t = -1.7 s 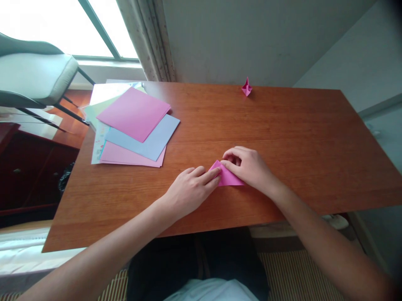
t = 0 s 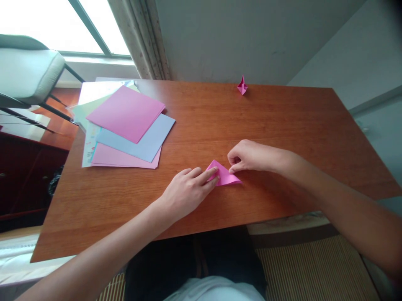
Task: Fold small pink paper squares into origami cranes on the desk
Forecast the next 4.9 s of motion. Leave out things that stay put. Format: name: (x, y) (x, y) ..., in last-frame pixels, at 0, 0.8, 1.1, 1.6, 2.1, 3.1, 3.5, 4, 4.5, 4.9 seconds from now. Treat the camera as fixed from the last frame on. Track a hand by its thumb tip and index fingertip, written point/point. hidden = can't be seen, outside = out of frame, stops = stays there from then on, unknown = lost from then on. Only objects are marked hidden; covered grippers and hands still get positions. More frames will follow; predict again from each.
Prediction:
folded pink paper square: (219, 175) (220, 175) (220, 175) (220, 175) (218, 175) (213, 178) (219, 182) (220, 175) (217, 163) (217, 164)
left hand: (206, 185)/(215, 180) (205, 185)/(216, 179) (205, 184)/(216, 178) (205, 185)/(216, 178) (206, 182)/(217, 175) (203, 174)/(213, 164) (208, 171)/(212, 157) (230, 182)/(228, 156) (222, 168)/(221, 149) (221, 169)/(222, 148)
right hand: (232, 171)/(239, 172) (239, 175)/(248, 180) (235, 178)/(249, 178) (243, 180)/(250, 180) (238, 185)/(242, 178) (236, 179)/(225, 174) (239, 171)/(226, 168) (234, 166)/(221, 163) (231, 166)/(232, 151) (220, 173)/(219, 155)

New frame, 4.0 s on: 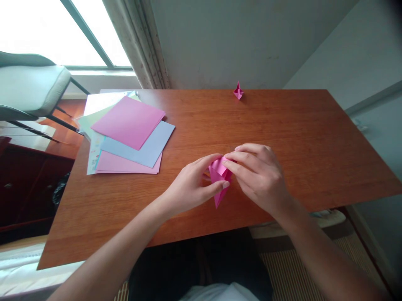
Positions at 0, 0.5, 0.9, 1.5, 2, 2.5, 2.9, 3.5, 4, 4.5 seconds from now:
folded pink paper square: (219, 177) (216, 166) (215, 167) (222, 170) (221, 170) (219, 172) stops
left hand: (229, 184)/(226, 159) (220, 171)/(220, 152) (219, 171)/(220, 152) (222, 178)/(222, 156) (218, 174)/(220, 156) (209, 173)/(219, 157) (207, 171)/(218, 159) (208, 166)/(217, 159) (207, 163)/(217, 159) (217, 170)/(214, 160)
right hand: (232, 169)/(219, 166) (229, 168)/(229, 154) (219, 176)/(218, 158) (223, 171)/(222, 156) (225, 170)/(220, 161) (227, 169)/(221, 161) (227, 168)/(223, 160) (230, 168)/(223, 163) (233, 168)/(224, 162) (234, 175)/(221, 167)

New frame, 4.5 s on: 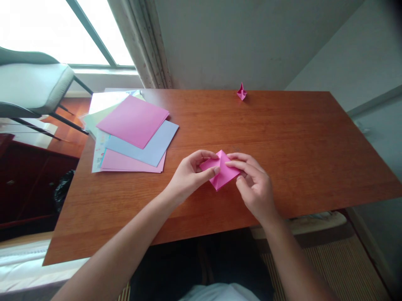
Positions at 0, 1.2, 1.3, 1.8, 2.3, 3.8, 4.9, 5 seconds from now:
folded pink paper square: (220, 171) (220, 173) (220, 175) (221, 178) (223, 180) (225, 175) (223, 182) (224, 183)
left hand: (221, 170)/(218, 159) (223, 171)/(219, 169) (223, 172)/(219, 171) (221, 178)/(217, 182) (220, 180)/(214, 185) (222, 163)/(221, 180) (225, 173)/(215, 184) (226, 174)/(215, 184)
right hand: (238, 175)/(225, 166) (231, 175)/(229, 164) (232, 174)/(230, 161) (226, 169)/(222, 167) (228, 169)/(225, 173) (233, 166)/(227, 169) (229, 167)/(228, 179) (229, 169)/(229, 180)

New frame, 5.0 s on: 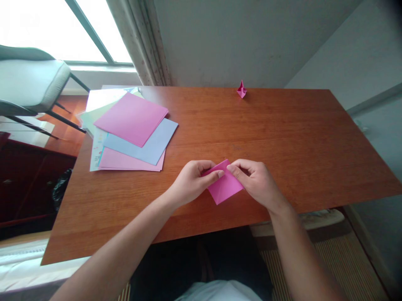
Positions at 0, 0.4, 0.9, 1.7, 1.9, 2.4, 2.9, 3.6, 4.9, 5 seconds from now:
folded pink paper square: (224, 181) (222, 178) (228, 174) (229, 175) (230, 177) (222, 170) (227, 166) (218, 174) stops
left hand: (226, 173)/(215, 183) (223, 167)/(216, 180) (221, 165)/(220, 176) (222, 169)/(219, 174) (223, 171)/(220, 177) (227, 172)/(223, 173) (231, 178)/(225, 181) (217, 165)/(215, 155) (217, 167)/(216, 160) (217, 167)/(216, 160)
right hand: (228, 168)/(228, 179) (227, 169)/(229, 180) (237, 166)/(234, 171) (239, 165)/(236, 173) (235, 165)/(233, 172) (230, 156)/(224, 158) (237, 149)/(232, 153) (237, 182)/(227, 174) (230, 187)/(226, 183) (230, 185)/(227, 183)

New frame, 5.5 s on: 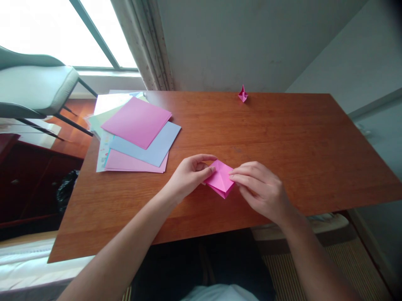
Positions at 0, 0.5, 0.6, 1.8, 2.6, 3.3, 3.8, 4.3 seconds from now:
left hand: (220, 168)/(219, 160) (213, 171)/(217, 165) (219, 181)/(221, 175) (208, 177)/(208, 179) (204, 179)/(205, 183) (197, 177)/(202, 173) (220, 176)/(219, 179) (222, 172)/(214, 179)
right hand: (239, 183)/(228, 181) (236, 183)/(226, 180) (235, 184)/(226, 180) (236, 174)/(233, 179) (234, 174)/(236, 180) (233, 174)/(235, 179) (235, 177)/(234, 179) (243, 174)/(239, 177)

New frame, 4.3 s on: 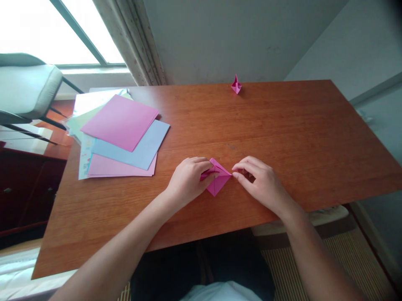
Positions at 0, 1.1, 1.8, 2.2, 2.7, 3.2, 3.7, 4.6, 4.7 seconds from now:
folded pink paper square: (215, 176) (213, 175) (213, 167) stops
left hand: (215, 172)/(207, 180) (206, 169)/(213, 160) (217, 192)/(222, 174) (226, 202)/(221, 174) (225, 200)/(220, 173) (225, 200)/(221, 173) (226, 200)/(220, 173) (228, 202)/(220, 173) (228, 202)/(220, 173)
right hand: (237, 173)/(234, 176) (220, 165)/(220, 168) (219, 163)/(222, 169) (220, 162)/(213, 155) (217, 162)/(215, 161) stops

